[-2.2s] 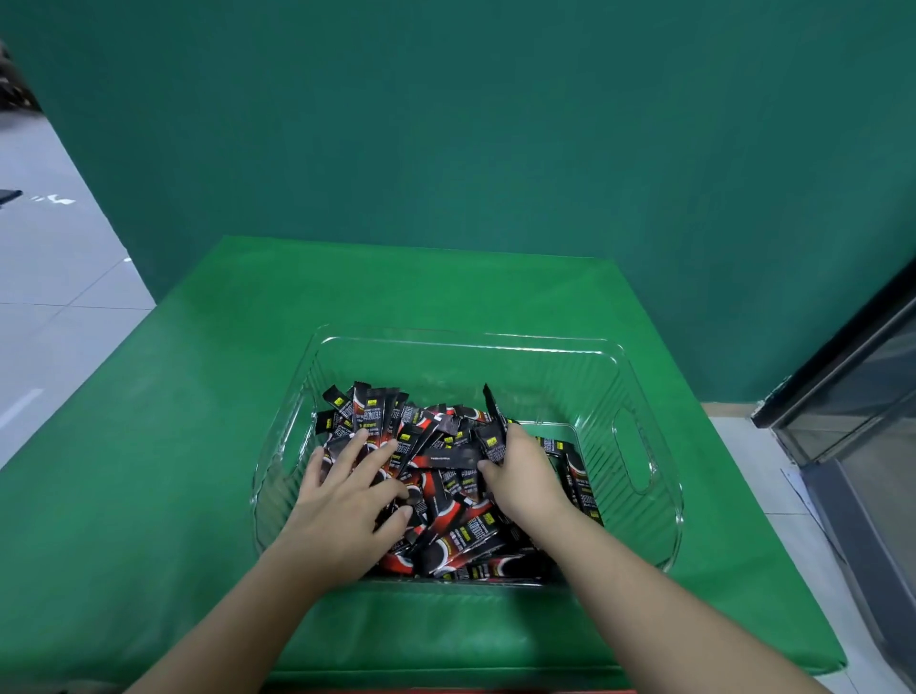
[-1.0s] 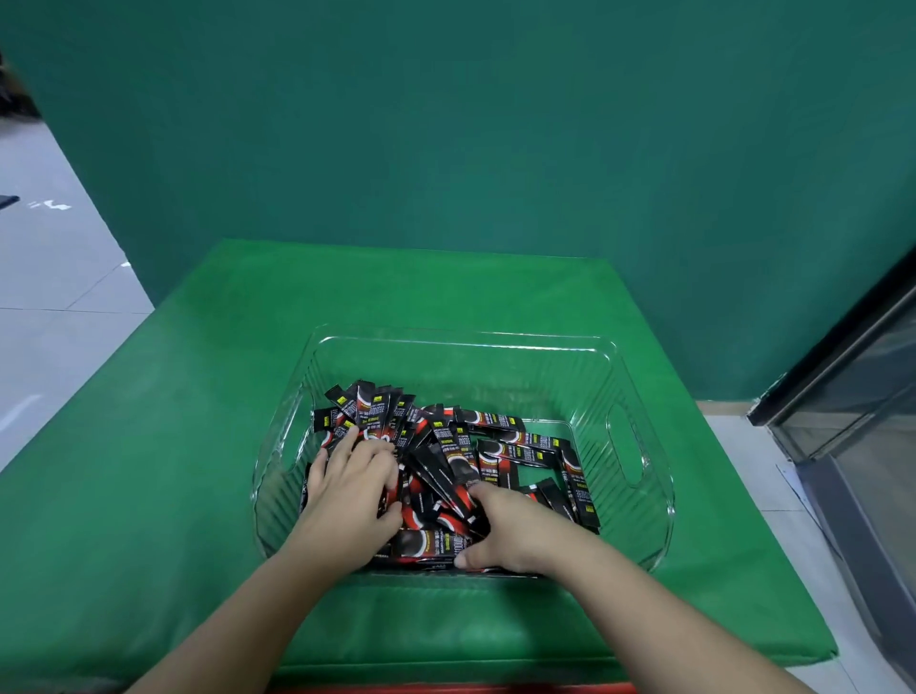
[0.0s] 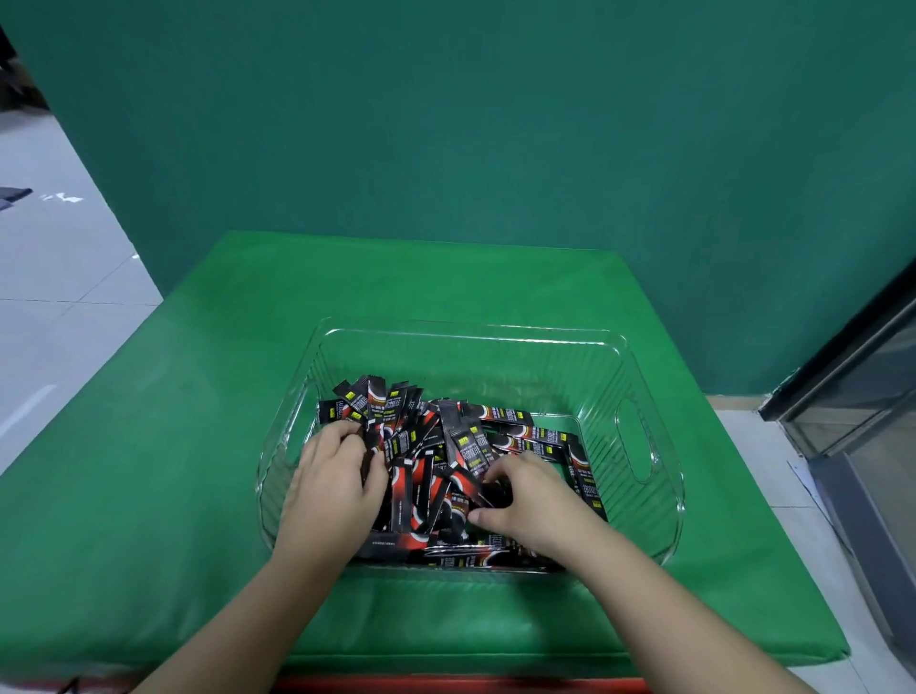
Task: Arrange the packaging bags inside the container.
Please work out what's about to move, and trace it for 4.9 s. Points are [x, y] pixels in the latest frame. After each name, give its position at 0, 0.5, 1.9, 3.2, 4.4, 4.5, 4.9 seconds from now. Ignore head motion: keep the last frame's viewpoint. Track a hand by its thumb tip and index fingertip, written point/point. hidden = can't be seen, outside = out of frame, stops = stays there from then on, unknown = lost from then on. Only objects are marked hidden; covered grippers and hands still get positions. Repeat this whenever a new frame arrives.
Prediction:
left hand: [377, 449]/[370, 460] [369, 460]/[382, 420] [427, 484]/[415, 451] [405, 455]/[410, 396] [430, 469]/[449, 416] [434, 469]/[462, 436] [457, 498]/[435, 498]
right hand: [465, 511]/[481, 474] [466, 554]/[456, 530] [460, 457]/[440, 447] [418, 473]/[436, 438] [489, 549]/[484, 539] [474, 556]/[479, 553] [506, 528]/[510, 530]

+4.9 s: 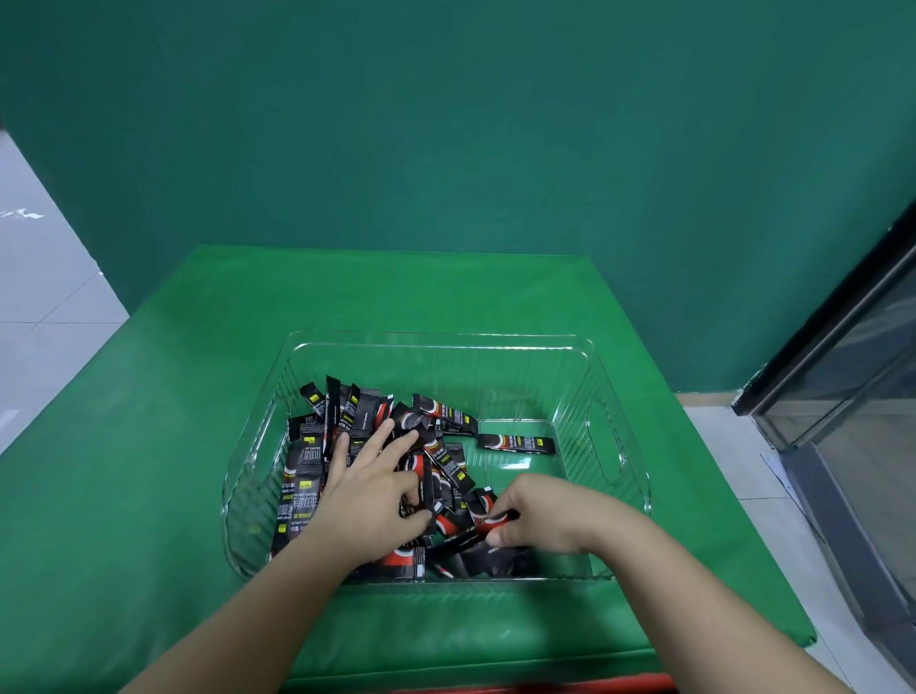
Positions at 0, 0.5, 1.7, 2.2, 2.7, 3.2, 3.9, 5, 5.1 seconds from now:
pile of black coffee sachets: [369, 481] [364, 481] [354, 500] [355, 507] [349, 507] [349, 511] [343, 556] [333, 548] [332, 549]
black coffee sachet with yellow logo: [515, 444] [515, 444] [515, 444] [515, 444] [515, 444] [515, 444] [515, 444] [514, 478] [514, 478]
black coffee sachet with yellow logo: hidden [495, 462] [493, 470] [494, 471] [496, 471] [495, 468] [497, 515] stops
left hand: [433, 508]/[411, 510] [422, 512]/[408, 515] [444, 528]/[451, 517] [440, 541]/[450, 513] [459, 502]/[474, 476] [469, 502]/[473, 483] [469, 561]/[467, 531] [447, 545]/[426, 554] [441, 542]/[451, 533]
right hand: [481, 536]/[486, 538] [495, 525]/[506, 455] [506, 494]/[503, 451] [494, 496]/[499, 454] [533, 489]/[506, 452] [516, 484]/[505, 452] [508, 539]/[509, 490] [481, 472]/[471, 455] [485, 467]/[469, 454]

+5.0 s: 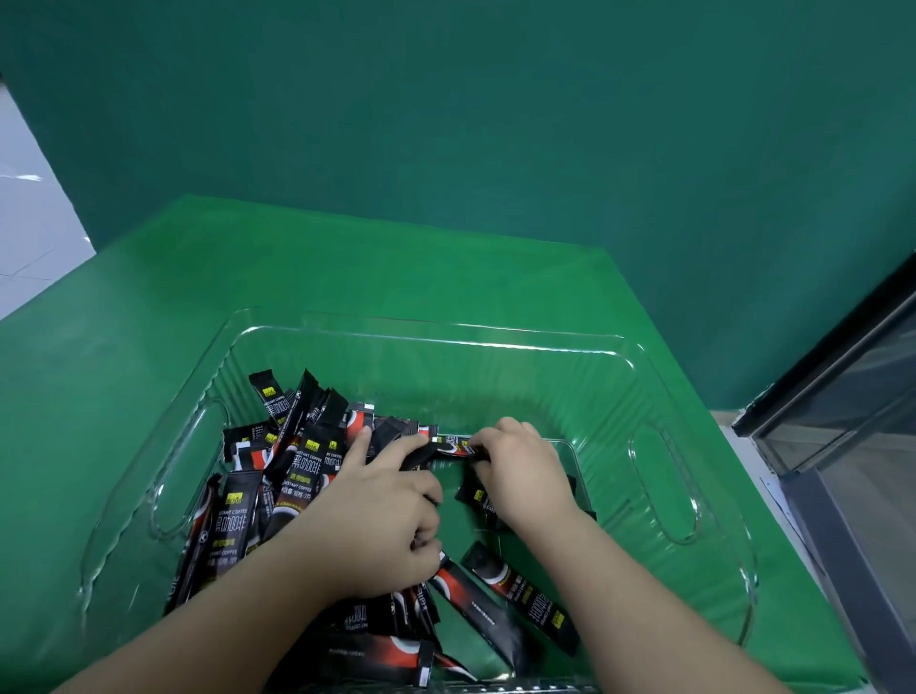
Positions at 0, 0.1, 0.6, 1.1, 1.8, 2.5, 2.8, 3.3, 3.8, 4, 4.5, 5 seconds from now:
black and red coffee sachet: hidden hidden hidden hidden [515, 483] [530, 470] stops
black and red coffee sachet: hidden hidden hidden hidden hidden hidden hidden hidden [537, 496] [552, 477] [571, 475] [560, 478]
black coffee sachet with yellow logo: [501, 508] [501, 508] [501, 508] [501, 508] [501, 508] [501, 508] [497, 511] [523, 486] [502, 537] [505, 528] stops
left hand: [438, 532]/[411, 542] [431, 529]/[442, 519] [447, 521]/[395, 547] [425, 522]/[462, 470] [428, 516]/[464, 475] [429, 515]/[464, 489] [431, 514]/[462, 493] [429, 515]/[464, 490] [428, 513]/[465, 462] [428, 513]/[465, 464] [430, 513]/[465, 467] [428, 514]/[459, 492]
right hand: [482, 453]/[471, 436] [486, 448]/[469, 433] [531, 481]/[528, 441] [493, 456]/[495, 449] [542, 488]/[536, 456] [568, 480]/[537, 463] [489, 519]/[511, 490] [530, 505]/[538, 476] [531, 555]/[555, 522] [559, 552]/[567, 511] [616, 509]/[603, 513] [498, 523]/[505, 485]

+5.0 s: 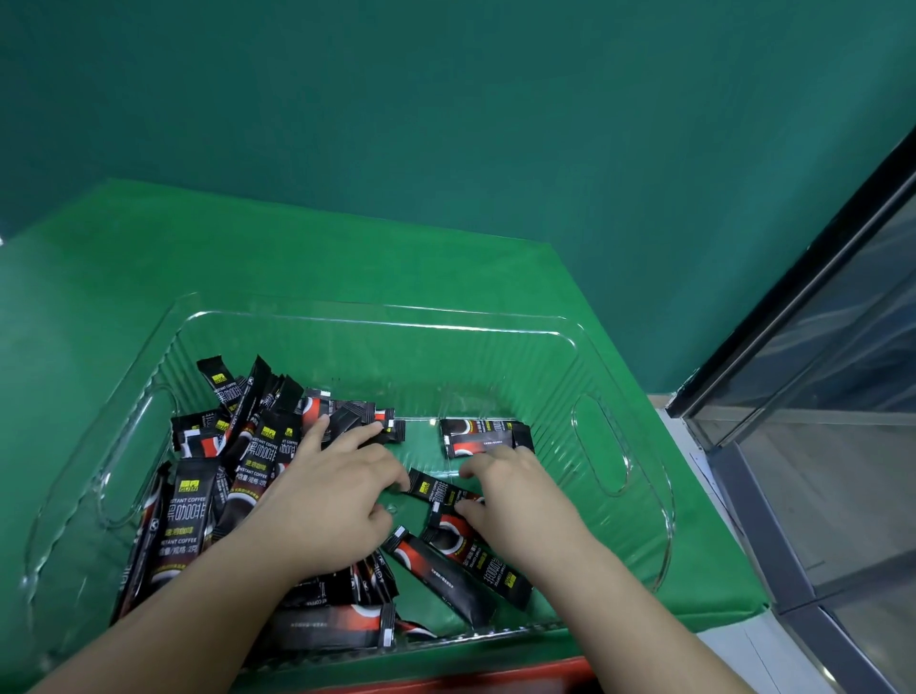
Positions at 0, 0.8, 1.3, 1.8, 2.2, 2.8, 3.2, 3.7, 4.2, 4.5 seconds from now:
black and red coffee sachet: [511, 450] [497, 456] [494, 460] [471, 469] [474, 470] [481, 463] [479, 464] [479, 464] hidden hidden
black coffee sachet with yellow logo: [455, 498] [467, 487] [465, 491] [465, 491] [477, 491] [485, 489] stops
left hand: [388, 491]/[416, 469] [387, 491]/[414, 475] [389, 491]/[421, 486] [392, 492]/[430, 474] [399, 492]/[444, 473] [397, 492]/[437, 471] stops
right hand: [455, 495]/[461, 461] [528, 480]/[506, 440] [515, 477]/[498, 434] [509, 467]/[474, 456] [465, 489]/[448, 468] [476, 488]/[429, 454] [497, 490]/[477, 445] [526, 489]/[473, 442] [467, 481]/[419, 438] [474, 487]/[426, 445]

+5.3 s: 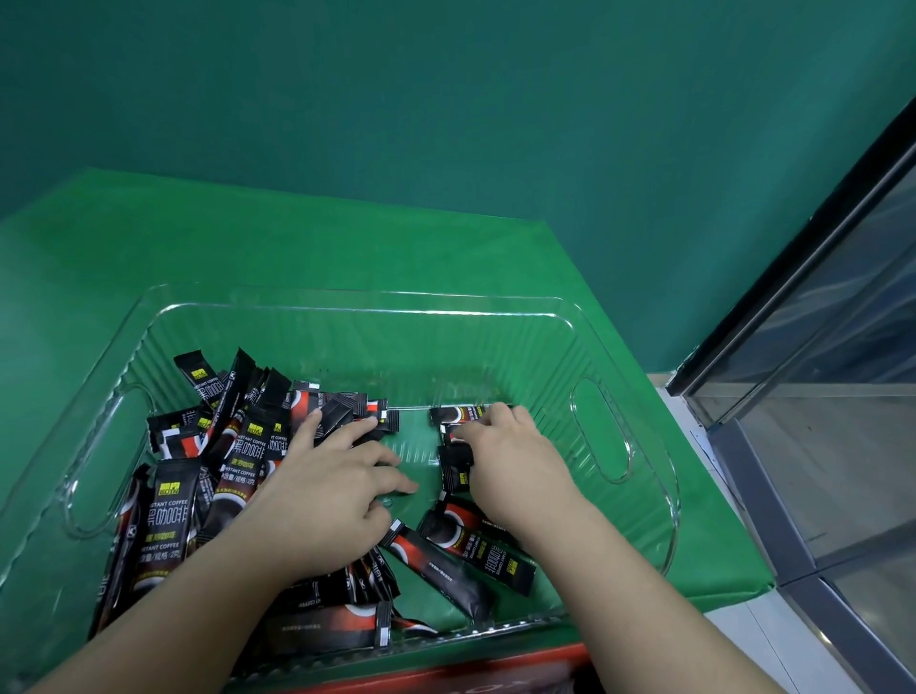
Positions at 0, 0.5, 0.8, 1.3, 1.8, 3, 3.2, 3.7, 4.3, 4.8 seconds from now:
black and red coffee sachet: [482, 522] [482, 522] [482, 521] [496, 506] stops
black coffee sachet with yellow logo: [478, 550] [478, 550] [478, 550] [475, 550] [500, 537] [506, 533] stops
black and red coffee sachet: [439, 569] [439, 569] [439, 569] [439, 569] [439, 569] [480, 572] [509, 561] [509, 558] hidden hidden
left hand: [386, 492]/[428, 471] [389, 493]/[426, 474] [390, 487]/[426, 471] [390, 489]/[424, 472] [390, 485]/[426, 470] [384, 488]/[413, 474] [386, 487]/[413, 473] [385, 487]/[414, 475] [378, 475]/[413, 431] [370, 468]/[407, 428]
right hand: [488, 456]/[454, 415] [489, 492]/[474, 474] [484, 517]/[466, 487] [449, 543]/[456, 509] [499, 530]/[479, 509] [477, 564]/[453, 539] [503, 549]/[479, 527] [501, 546]/[488, 506] [377, 591]/[393, 565] [385, 547]/[376, 542]

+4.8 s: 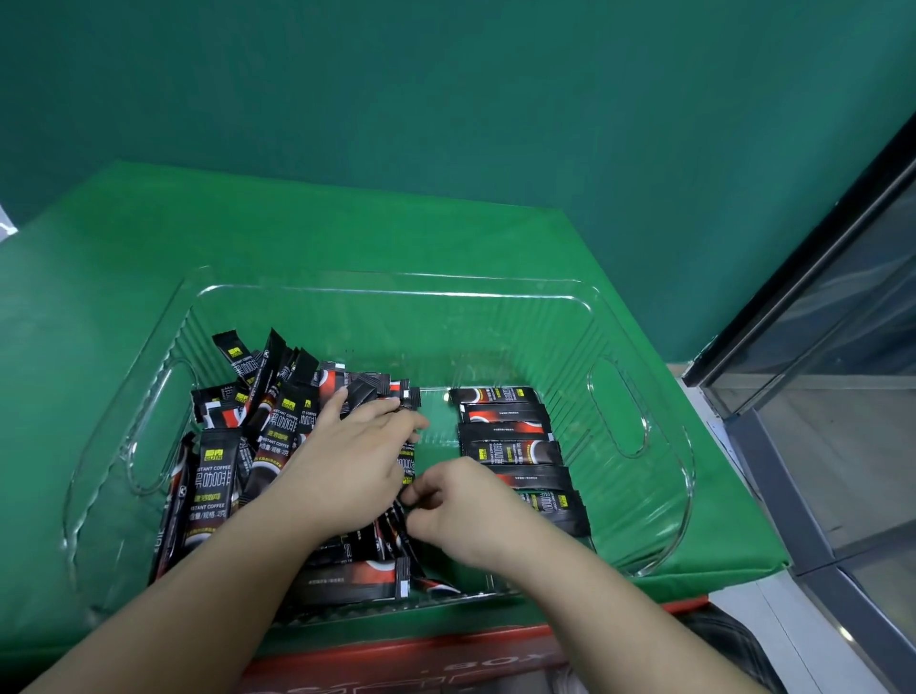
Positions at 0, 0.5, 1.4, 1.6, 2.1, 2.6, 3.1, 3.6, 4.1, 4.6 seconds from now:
black and red coffee sachet: [408, 518] [452, 497] [531, 568] stops
left hand: [394, 442]/[429, 406] [411, 432]/[433, 418] [403, 452]/[436, 447] stops
right hand: [410, 514]/[401, 511] [464, 493]/[465, 510] [555, 535]/[538, 537] [522, 534]/[500, 541] [516, 508]/[491, 488] [527, 517]/[509, 509] [541, 491]/[519, 492] [528, 482]/[501, 469] [529, 480]/[504, 468] [531, 478]/[500, 462]

